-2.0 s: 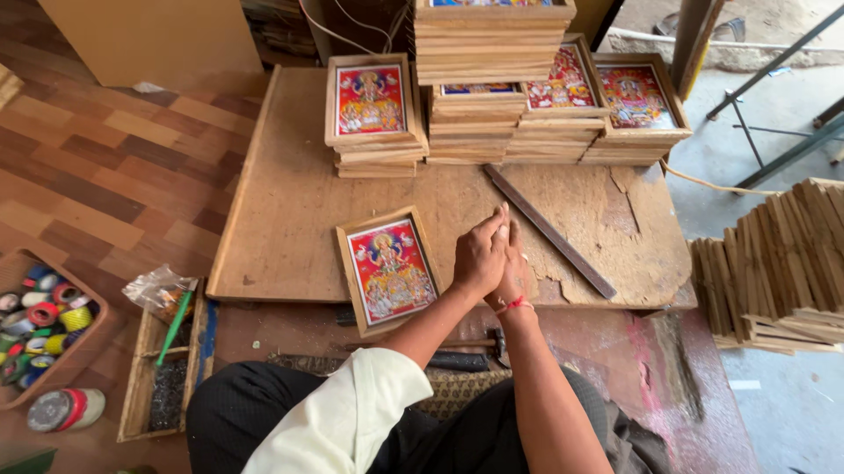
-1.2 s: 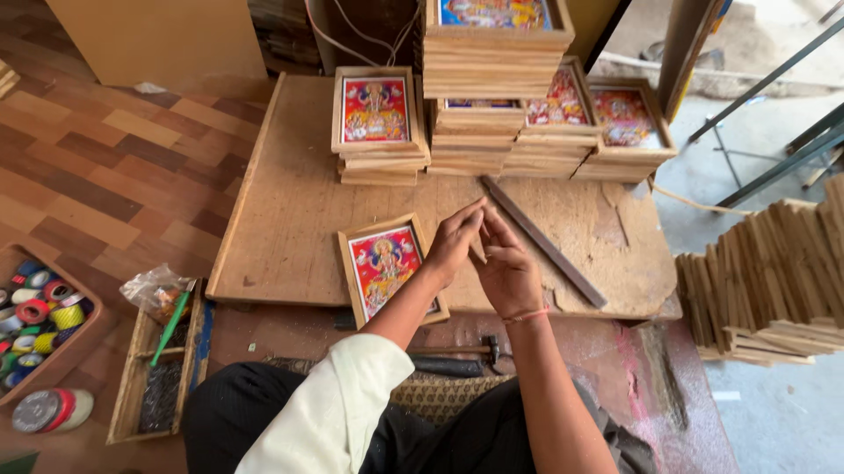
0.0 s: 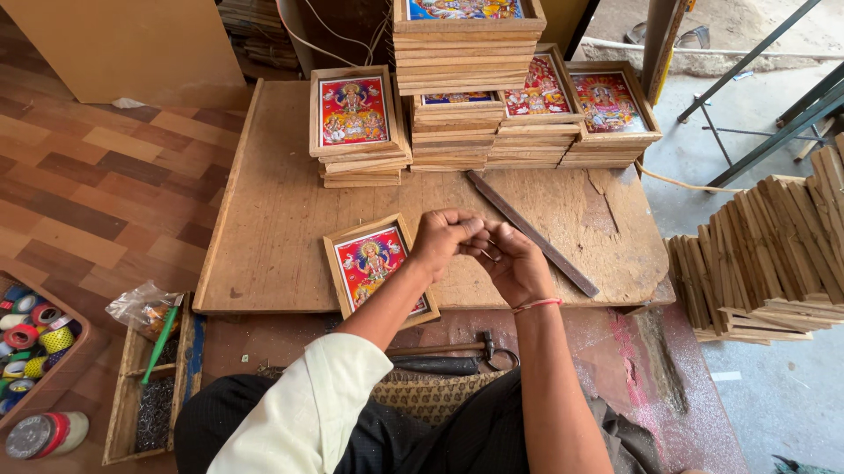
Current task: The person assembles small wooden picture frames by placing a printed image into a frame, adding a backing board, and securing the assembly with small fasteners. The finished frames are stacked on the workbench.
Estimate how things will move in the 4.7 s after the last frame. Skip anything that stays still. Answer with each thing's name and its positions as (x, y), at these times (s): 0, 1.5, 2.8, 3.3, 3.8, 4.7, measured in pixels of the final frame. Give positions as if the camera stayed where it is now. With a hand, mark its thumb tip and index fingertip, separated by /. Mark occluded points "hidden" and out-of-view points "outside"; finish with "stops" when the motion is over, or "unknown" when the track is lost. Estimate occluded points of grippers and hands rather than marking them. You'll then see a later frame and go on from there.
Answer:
small thin metal blade: (725, 377) (725, 377) (725, 377) (725, 377) (716, 401) hidden
left hand: (478, 221)/(482, 224) (456, 212)/(475, 226) (501, 174)/(533, 210) unknown
right hand: (512, 221)/(485, 222) (497, 223)/(482, 235) (527, 253)/(545, 220) (737, 418)/(732, 395) (722, 411)/(726, 413) unknown

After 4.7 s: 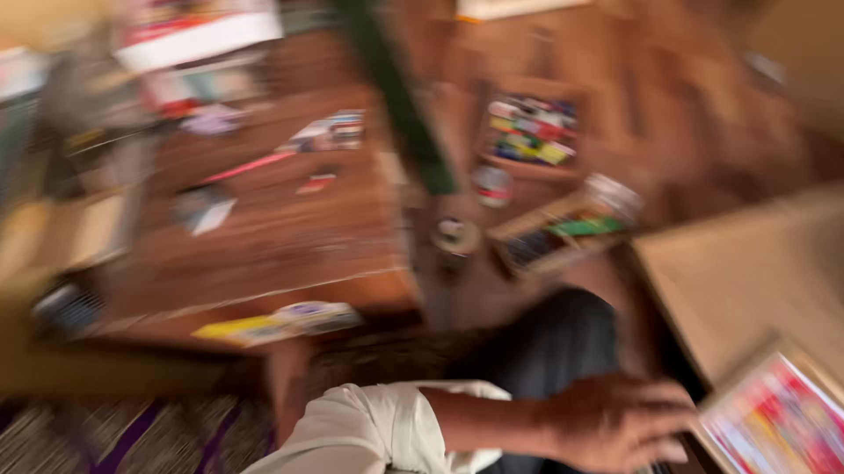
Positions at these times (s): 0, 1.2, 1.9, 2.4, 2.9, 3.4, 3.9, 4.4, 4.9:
wooden frame with red deity picture: (778, 428) (778, 428) (778, 428) (778, 428) (778, 428) (813, 457) outside outside outside
red tape roll: (540, 134) (540, 134) (540, 134) (540, 134) (547, 135) (544, 138) (568, 116) outside outside
left hand: (672, 453)/(675, 422) outside unknown

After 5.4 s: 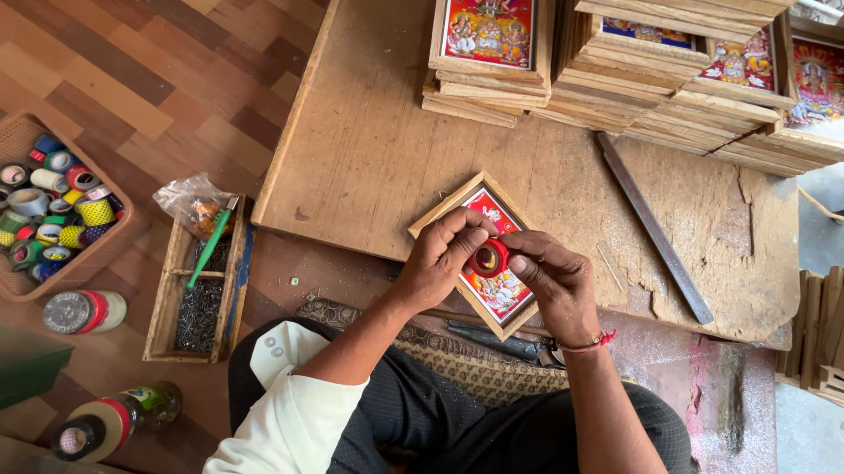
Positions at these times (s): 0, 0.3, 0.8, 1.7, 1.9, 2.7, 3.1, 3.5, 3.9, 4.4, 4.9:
red tape roll: (488, 257) (486, 257) (470, 271) hidden hidden hidden hidden hidden hidden (421, 230) hidden
small thin metal blade: (611, 266) (611, 266) (611, 266) (611, 266) (611, 266) (611, 266) (611, 266) (611, 266) (611, 266) (602, 265) (440, 228)
left hand: (484, 231)/(491, 235) (482, 231)/(489, 238) (468, 277)/(474, 248) (416, 243)/(434, 225) (418, 246)/(425, 235) (416, 248)/(415, 245) (425, 245)/(422, 247) (428, 240)/(425, 242) (426, 243)/(433, 232) (411, 233)/(414, 229) (407, 238)/(415, 233)
right hand: (513, 262)/(507, 243) (512, 263)/(513, 255) (487, 263)/(480, 269) (489, 189)/(492, 189) (484, 189)/(490, 189) (485, 188)/(512, 174) (488, 191)/(497, 167) (488, 214)/(475, 189) (503, 212)/(495, 175) (599, 258)/(615, 254) (452, 237)/(442, 226)

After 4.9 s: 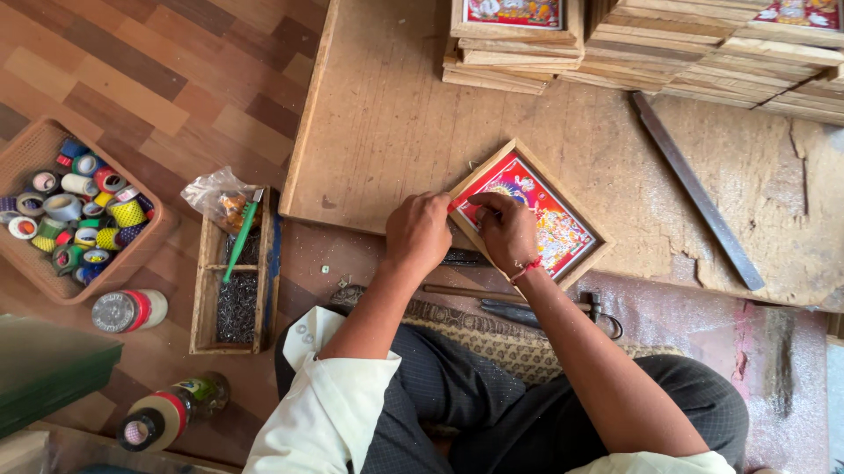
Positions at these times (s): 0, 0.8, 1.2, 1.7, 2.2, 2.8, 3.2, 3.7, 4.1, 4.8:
wooden frame with red deity picture: (525, 224) (525, 224) (525, 224) (525, 224) (525, 224) (523, 239) (528, 227) (489, 185) (541, 217) (535, 231)
red tape roll: hidden hidden hidden hidden (440, 217) (450, 222) (451, 228) (428, 179) (464, 198) (505, 215)
small thin metal blade: (471, 204) (467, 205) (465, 210) (461, 211) (516, 203) (639, 189) stops
left hand: (437, 216)/(444, 211) (436, 216)/(441, 213) (438, 217)/(442, 214) (437, 218)/(441, 213) (427, 213)/(444, 197) (437, 220)/(448, 203) (442, 223)/(449, 209) (432, 180)/(421, 145) (474, 197)/(466, 168) (503, 221)/(513, 186)
right hand: (483, 212)/(472, 202) (475, 204)/(467, 194) (472, 209)/(468, 199) (467, 208)/(465, 201) (499, 186)/(496, 174) (474, 224)/(452, 191) (524, 165)/(510, 144) (552, 174)/(563, 186) (529, 275)/(555, 281) (544, 214)/(517, 209)

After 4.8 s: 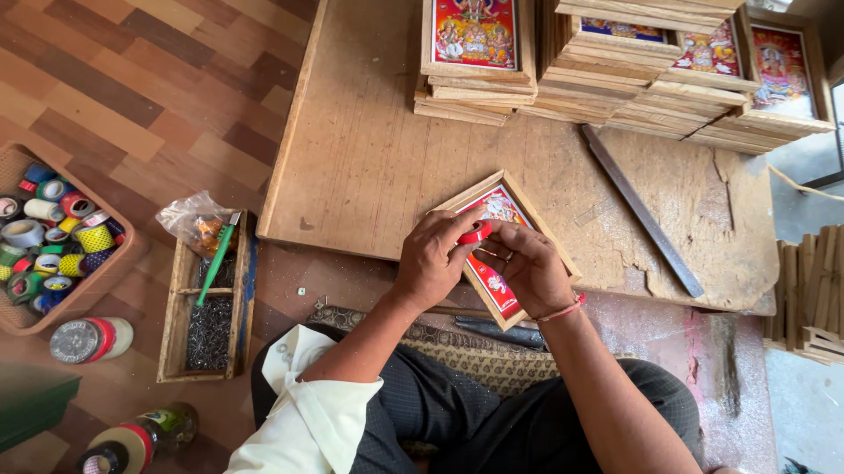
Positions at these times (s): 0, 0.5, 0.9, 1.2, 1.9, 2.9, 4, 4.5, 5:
red tape roll: (475, 233) (474, 235) (456, 223) hidden hidden hidden hidden hidden hidden
small thin metal blade: (593, 211) (593, 211) (593, 211) (593, 211) (593, 211) (593, 211) hidden (596, 227) (468, 216)
left hand: (473, 239)/(480, 206) (470, 241)/(482, 203) (454, 221)/(457, 205) (433, 226)/(445, 221) (442, 231)/(438, 228) (433, 242)/(431, 238) (444, 230)/(445, 226) (428, 229)/(434, 223) (422, 226)/(429, 226)
right hand: (509, 232)/(485, 228) (513, 230)/(503, 227) (507, 194)/(508, 191) (504, 184)/(509, 183) (501, 184)/(506, 183) (504, 185)/(516, 174) (556, 180)/(555, 151) (597, 221)/(604, 213) (470, 220)/(471, 212)

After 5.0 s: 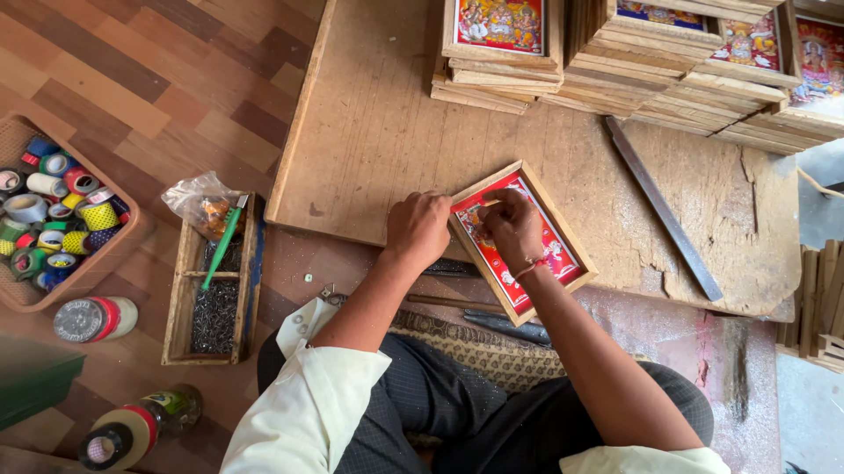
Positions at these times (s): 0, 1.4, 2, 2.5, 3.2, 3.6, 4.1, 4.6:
wooden frame with red deity picture: (518, 242) (518, 242) (520, 239) (521, 230) (334, 143) stops
wooden frame with red deity picture: (501, 13) (501, 13) (501, 13) (501, 13) outside (501, 32) (506, 232) (509, 239)
red tape roll: hidden hidden hidden (403, 151) (388, 142) (396, 153) (457, 193) (453, 197)
small thin metal blade: (483, 207) (591, 205) (591, 205) (591, 205) hidden hidden hidden hidden
left hand: (434, 215)/(441, 215) (435, 212)/(440, 213) (434, 213)/(443, 217) (405, 152)/(392, 112) (395, 141)/(371, 118) (407, 149)/(384, 130) (465, 193)/(457, 165) (459, 202)/(449, 175)
right hand: (484, 210)/(485, 202) (481, 220)/(468, 193) (521, 179)/(519, 159) (492, 273)/(493, 233) (450, 54)/(473, 8) (474, 106)/(488, 98) (507, 318)/(510, 295) (490, 288)/(508, 266)

